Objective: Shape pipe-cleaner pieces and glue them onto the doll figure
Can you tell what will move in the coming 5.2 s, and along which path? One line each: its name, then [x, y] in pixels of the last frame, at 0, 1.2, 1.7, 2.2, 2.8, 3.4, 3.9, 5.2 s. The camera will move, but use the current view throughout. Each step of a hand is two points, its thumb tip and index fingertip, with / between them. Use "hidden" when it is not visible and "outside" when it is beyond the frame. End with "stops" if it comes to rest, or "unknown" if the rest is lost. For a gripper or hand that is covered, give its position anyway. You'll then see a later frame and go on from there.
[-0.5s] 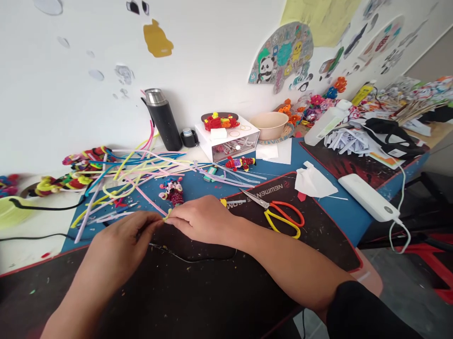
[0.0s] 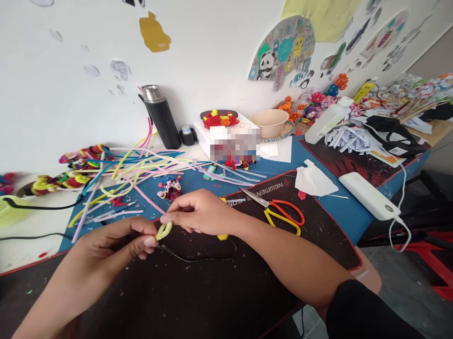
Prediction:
short yellow-green pipe-cleaner piece: [164, 231] [172, 232] [166, 220] [163, 212] [163, 213] [165, 218] [166, 216] [163, 212]
left hand: [161, 236]/[157, 244] [169, 233]/[166, 240] [165, 229]/[156, 234] [159, 217]/[158, 221] [159, 218]/[160, 221] [164, 225]/[165, 224] [169, 219]/[166, 219] [160, 216]/[163, 216]
right hand: [151, 225]/[165, 228] [161, 224]/[171, 228] [148, 223]/[170, 229] [150, 234]/[165, 226] [162, 219]/[169, 223] [152, 216]/[172, 219] [157, 210]/[171, 217] [153, 214]/[170, 213]

